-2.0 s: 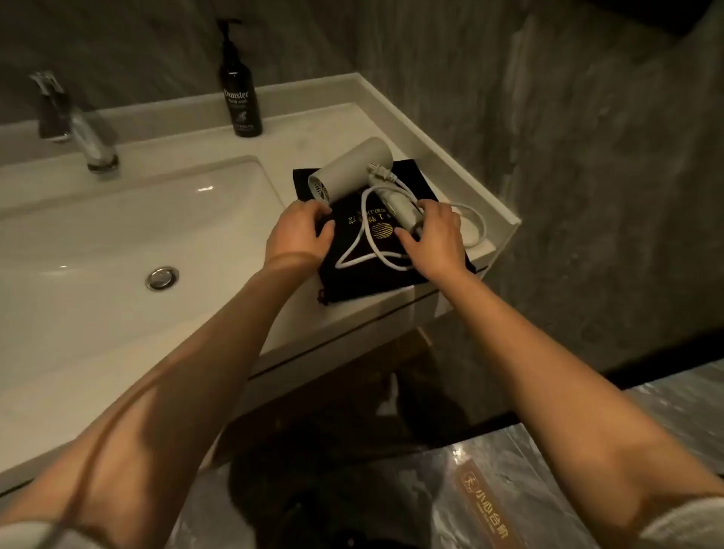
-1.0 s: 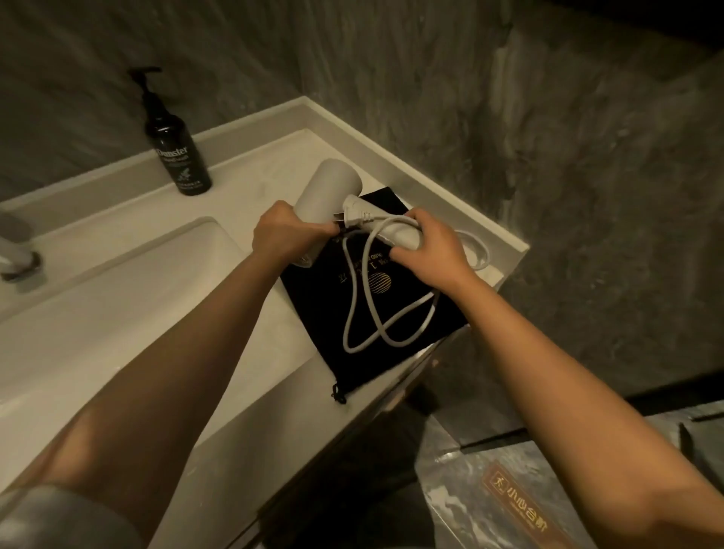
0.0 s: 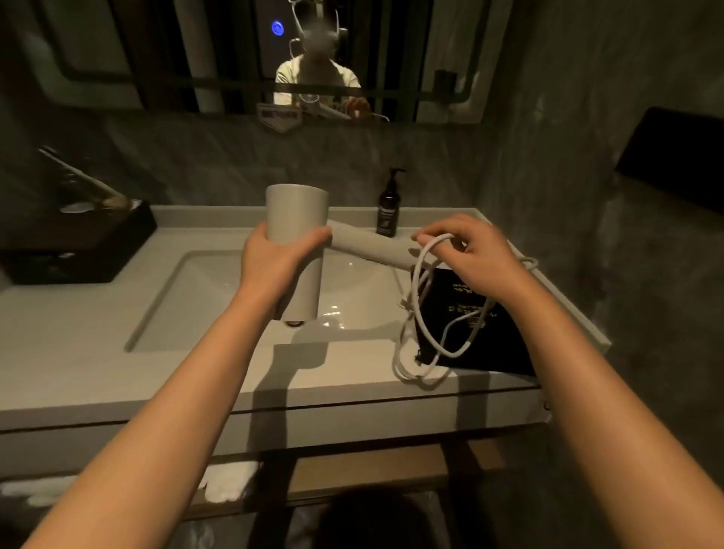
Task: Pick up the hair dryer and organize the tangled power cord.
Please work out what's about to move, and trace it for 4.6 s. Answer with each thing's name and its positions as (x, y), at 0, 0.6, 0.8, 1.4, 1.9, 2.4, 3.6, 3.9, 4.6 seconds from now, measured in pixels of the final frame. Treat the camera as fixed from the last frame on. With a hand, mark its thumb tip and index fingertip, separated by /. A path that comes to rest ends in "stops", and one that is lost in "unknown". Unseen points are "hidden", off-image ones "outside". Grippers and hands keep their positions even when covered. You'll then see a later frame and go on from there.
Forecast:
white hair dryer with cord: (322, 241) (99, 184) (62, 158) (62, 143) (196, 222) (190, 192) (164, 169) (141, 170) (193, 184)
left hand: (331, 228)/(302, 227) (48, 164)/(79, 187) outside/(55, 167) (72, 131)/(5, 114) (226, 248)/(183, 177) (223, 204)/(163, 152) (191, 166)/(114, 119) (173, 165)/(98, 128) (152, 173)/(169, 182)
right hand: (418, 237)/(412, 242) (272, 217)/(272, 205) (223, 241)/(215, 228) (192, 278)/(209, 261) (211, 209)/(248, 217) (205, 197)/(217, 164) (212, 247)/(184, 261) (209, 205)/(219, 242) (274, 239)/(267, 236)

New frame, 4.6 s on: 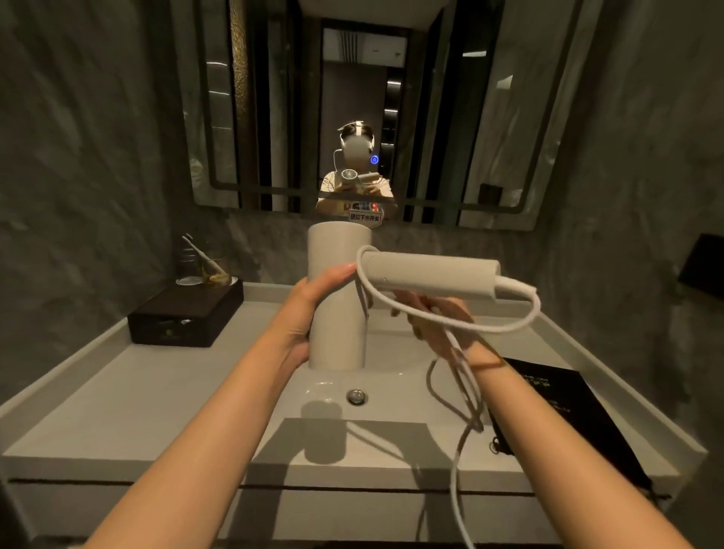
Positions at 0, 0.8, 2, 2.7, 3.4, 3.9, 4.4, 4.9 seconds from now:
white hair dryer with cord: (368, 281) (348, 283) (335, 271) (341, 240) (323, 236) (321, 243) (325, 253) (321, 248)
left hand: (365, 276)/(370, 281) (352, 300)/(319, 236) (340, 276)/(301, 221) (333, 232)/(334, 245) (311, 232)/(285, 241) (314, 239)/(284, 241) (323, 248)/(288, 240) (317, 242)/(283, 236)
right hand: (406, 323)/(398, 320) (408, 260)/(403, 256) (424, 263)/(410, 255) (400, 281)/(386, 277) (415, 350)/(377, 296) (386, 358)/(377, 260) (392, 373)/(363, 306) (408, 309)/(397, 320)

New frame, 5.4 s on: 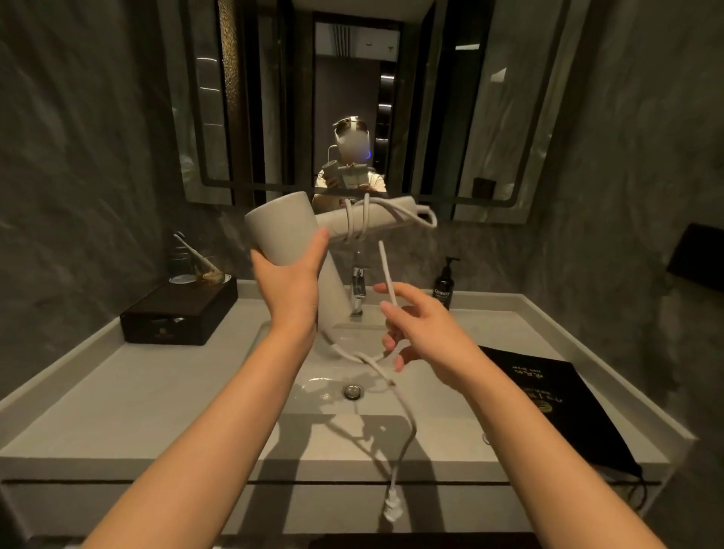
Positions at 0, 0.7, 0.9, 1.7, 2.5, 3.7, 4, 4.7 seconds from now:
white hair dryer with cord: (320, 238) (333, 255) (341, 279) (322, 232) (309, 227) (316, 207) (341, 263) (330, 219)
left hand: (323, 232)/(268, 234) (341, 258)/(308, 205) (334, 274)/(330, 239) (336, 228)/(284, 208) (322, 229)/(262, 195) (315, 202)/(271, 209) (352, 268)/(321, 218) (327, 213)/(289, 217)
right hand: (383, 309)/(372, 295) (441, 270)/(424, 258) (439, 250)/(437, 253) (392, 355)/(380, 332) (468, 356)/(436, 330) (394, 279)/(402, 297) (433, 222)/(428, 209) (409, 298)/(402, 305)

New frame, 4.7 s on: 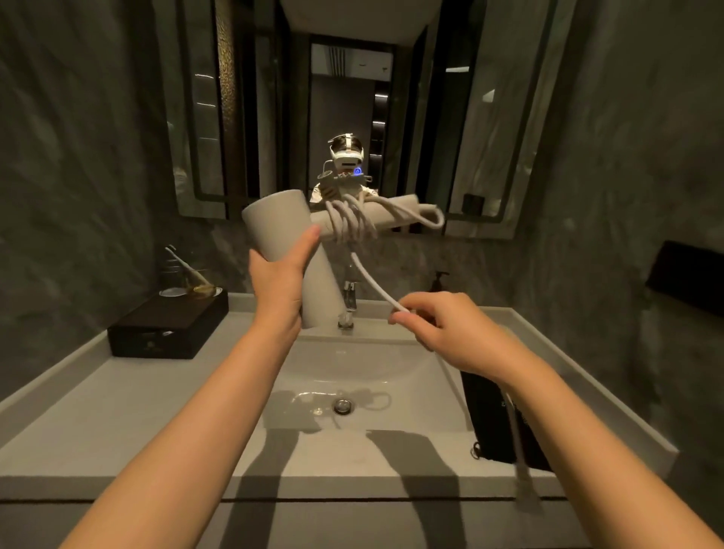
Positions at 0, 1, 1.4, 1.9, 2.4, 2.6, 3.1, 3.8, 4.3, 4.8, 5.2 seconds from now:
white hair dryer with cord: (317, 235) (338, 248) (350, 288) (353, 307) (375, 310) (388, 322) (411, 380) (433, 398) (410, 367) (399, 360) (347, 350)
left hand: (314, 230)/(278, 233) (332, 243)/(301, 244) (357, 290)/(320, 240) (345, 301)/(338, 283) (359, 300)/(371, 316) (377, 308)/(385, 321) (424, 291)/(434, 298) (462, 331)/(465, 352) (427, 293)/(429, 312) (421, 284)/(424, 313) (387, 297)/(371, 300)
right hand: (393, 313)/(387, 319) (408, 306)/(393, 299) (427, 302)/(430, 303) (463, 299)/(446, 306) (463, 290)/(448, 273) (448, 284)/(447, 274) (442, 304)/(441, 295) (477, 301)/(462, 270) (480, 305)/(461, 293) (412, 336)/(403, 336) (435, 325)/(417, 327)

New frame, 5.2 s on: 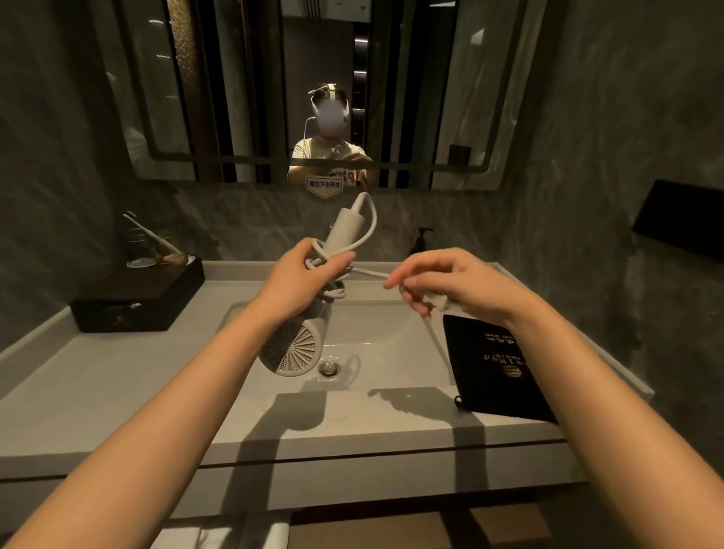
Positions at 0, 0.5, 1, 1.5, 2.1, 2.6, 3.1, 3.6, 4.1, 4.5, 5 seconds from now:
white hair dryer with cord: (311, 311) (325, 315) (327, 311) (337, 321) (343, 327) (339, 329) (345, 335) (354, 345) (369, 343) (421, 359) (468, 332)
left hand: (352, 252)/(338, 257) (365, 264)/(351, 257) (372, 285)/(365, 260) (370, 279)/(377, 273) (373, 288)/(379, 281) (371, 291)/(378, 284) (373, 283)/(379, 288) (362, 268)/(376, 295) (394, 273)/(398, 296) (468, 303)/(451, 335) (523, 340)/(505, 326)
right hand: (404, 279)/(385, 282) (401, 224)/(402, 260) (401, 224)/(415, 268) (412, 226)/(409, 261) (403, 243)/(414, 235) (415, 244)/(417, 243) (413, 232)/(398, 228) (450, 212)/(437, 215) (435, 244)/(424, 252) (520, 244)/(498, 292) (586, 267)/(553, 325)

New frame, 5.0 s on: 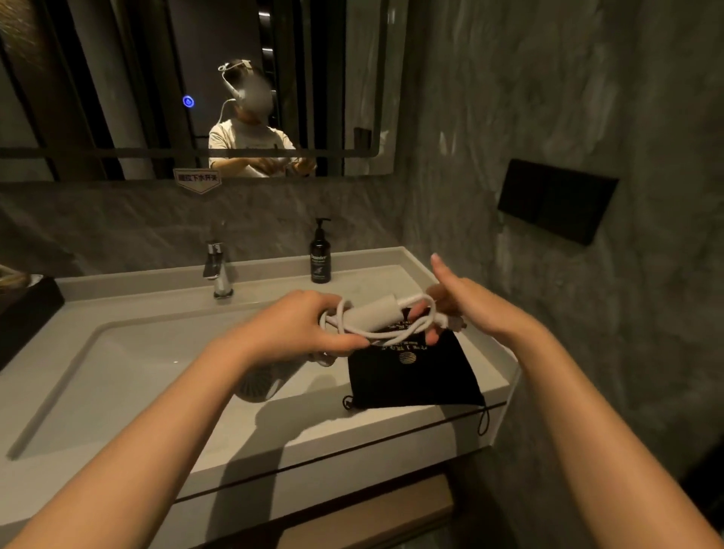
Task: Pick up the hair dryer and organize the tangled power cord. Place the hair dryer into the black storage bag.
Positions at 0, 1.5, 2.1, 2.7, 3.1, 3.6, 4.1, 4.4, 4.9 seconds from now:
white hair dryer with cord: (317, 340) (412, 289) (441, 321) (447, 348) (446, 357) (428, 385) (427, 406) (424, 381) (413, 356)
black drawstring storage bag: (409, 364) (409, 364) (409, 364) (386, 337) (385, 343) (394, 339) (409, 357) (404, 345) (404, 327)
left hand: (368, 342)/(358, 327) (405, 264)/(400, 247) (387, 283)/(396, 281) (403, 382)/(404, 378) (399, 364)/(395, 372) (395, 341)/(398, 340) (397, 352)/(399, 348) (395, 348)/(397, 339) (400, 337)/(390, 319)
right hand: (427, 256)/(408, 317) (395, 320)/(408, 317) (421, 337)/(441, 333) (431, 377)/(448, 360) (430, 385)/(446, 364) (435, 428)/(442, 403) (438, 440)/(440, 421) (422, 401)/(435, 392) (428, 391)/(436, 373)

